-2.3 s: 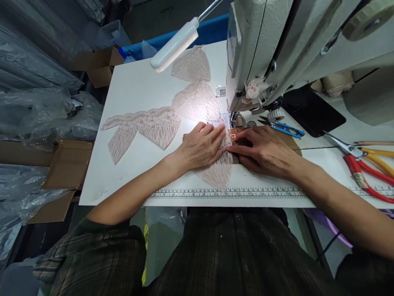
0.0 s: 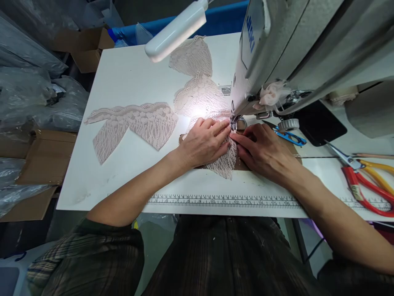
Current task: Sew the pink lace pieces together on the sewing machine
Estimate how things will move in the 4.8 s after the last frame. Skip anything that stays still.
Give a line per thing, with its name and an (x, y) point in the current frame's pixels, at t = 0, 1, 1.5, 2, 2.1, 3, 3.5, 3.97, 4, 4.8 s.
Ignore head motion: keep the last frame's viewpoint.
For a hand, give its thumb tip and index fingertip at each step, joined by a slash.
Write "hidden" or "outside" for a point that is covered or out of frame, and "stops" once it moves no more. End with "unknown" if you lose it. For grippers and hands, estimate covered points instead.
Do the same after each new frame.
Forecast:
pink lace piece: (220, 146) (221, 142) (222, 141) (218, 140) (217, 136) (214, 133) stops
left hand: (228, 144)/(231, 131) (221, 142)/(222, 131) (221, 159)/(216, 160) (225, 153)/(227, 152) (225, 153)/(226, 152) (225, 163)/(227, 164) (225, 166)/(225, 168) stops
right hand: (240, 146)/(230, 140) (258, 151)/(240, 143) (248, 166)/(235, 152) (238, 164)/(230, 152) (236, 169)/(227, 156) (245, 146)/(230, 140) (245, 151)/(229, 148) stops

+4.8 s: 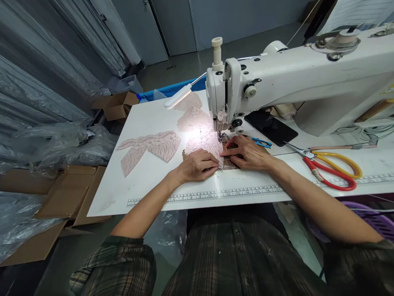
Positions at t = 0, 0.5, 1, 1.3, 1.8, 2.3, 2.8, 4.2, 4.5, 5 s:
pink lace piece: (206, 143) (204, 142) (204, 143) (204, 143) (203, 140) (202, 135) (202, 133) stops
left hand: (217, 168)/(219, 170) (216, 165)/(219, 170) (218, 170)/(218, 166) (219, 169)/(220, 161) (219, 165)/(220, 155) (219, 162)/(221, 149) (217, 156)/(220, 146) (215, 139)/(211, 145) (217, 142)/(214, 147) (218, 149)/(218, 148)
right hand: (229, 157)/(218, 157) (229, 158)/(220, 157) (229, 155)/(221, 153) (228, 153)/(221, 150) (227, 153)/(220, 149) (227, 153)/(220, 148) (232, 146)/(227, 144) (233, 145)/(230, 145) (234, 146)/(229, 148) (228, 151)/(220, 147)

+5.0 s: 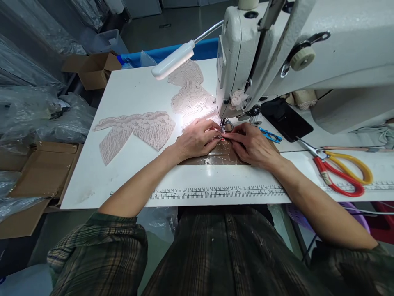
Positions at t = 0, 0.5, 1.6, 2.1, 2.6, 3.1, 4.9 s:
left hand: (219, 140)/(219, 138) (216, 131)/(216, 136) (218, 134)/(217, 137) (219, 136)/(219, 138) (219, 136)/(216, 139) (218, 141)/(218, 142) (217, 142)/(221, 134)
right hand: (231, 143)/(222, 137) (237, 138)/(227, 136) (229, 145)/(220, 140) (232, 143)/(222, 139) (231, 144)/(221, 137) (229, 145)/(221, 138) (236, 129)/(233, 130)

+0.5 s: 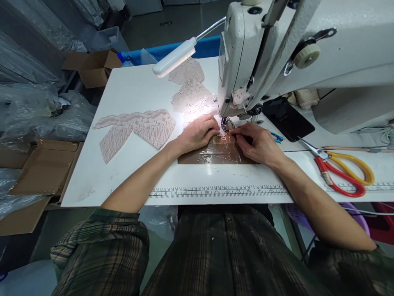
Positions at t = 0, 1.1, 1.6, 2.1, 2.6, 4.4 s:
left hand: (217, 131)/(216, 135) (219, 133)/(218, 136) (219, 135)/(219, 137) (219, 135)/(217, 138) (218, 140)/(218, 141) (217, 142)/(222, 133)
right hand: (237, 138)/(228, 135) (229, 144)/(221, 139) (233, 142)/(223, 138) (232, 143)/(222, 137) (230, 144)/(221, 137) (237, 128)/(234, 129)

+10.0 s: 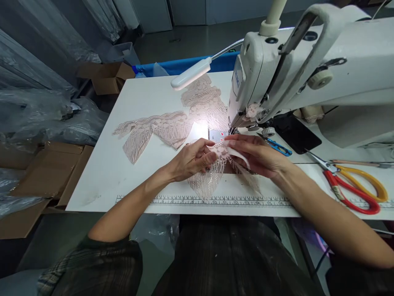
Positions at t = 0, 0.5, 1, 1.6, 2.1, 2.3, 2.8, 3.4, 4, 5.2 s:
pink lace piece: (214, 167) (210, 168) (208, 167) (208, 167) (212, 164) (215, 161) (214, 162) (211, 164) (215, 162) (214, 158)
left hand: (220, 155)/(218, 148) (205, 153)/(205, 139) (205, 146)/(204, 141) (203, 147)/(200, 138) (212, 159)/(208, 138) (216, 189)/(214, 180) (217, 176)/(218, 177) (212, 178)/(217, 176) (208, 178)/(216, 179) (213, 182)/(227, 175)
right hand: (227, 144)/(226, 144) (237, 155)/(228, 151) (220, 191)/(224, 193) (236, 159)/(230, 154) (235, 157)/(227, 148) (234, 155)/(225, 148) (231, 155)/(220, 145) (229, 164)/(217, 151) (240, 157)/(228, 150) (242, 158)/(227, 149)

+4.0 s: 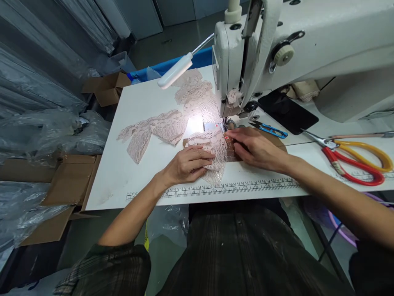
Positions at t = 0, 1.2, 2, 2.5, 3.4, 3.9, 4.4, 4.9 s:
left hand: (206, 169)/(213, 169) (211, 173)/(222, 164) (209, 171)/(217, 166) (210, 171)/(218, 167) (220, 167)/(221, 148) (210, 136)/(208, 134) (204, 137)/(202, 141) (208, 133)/(208, 130)
right hand: (234, 146)/(223, 141) (237, 147)/(222, 140) (236, 145)/(223, 140) (238, 146)/(223, 140) (237, 155)/(223, 154) stops

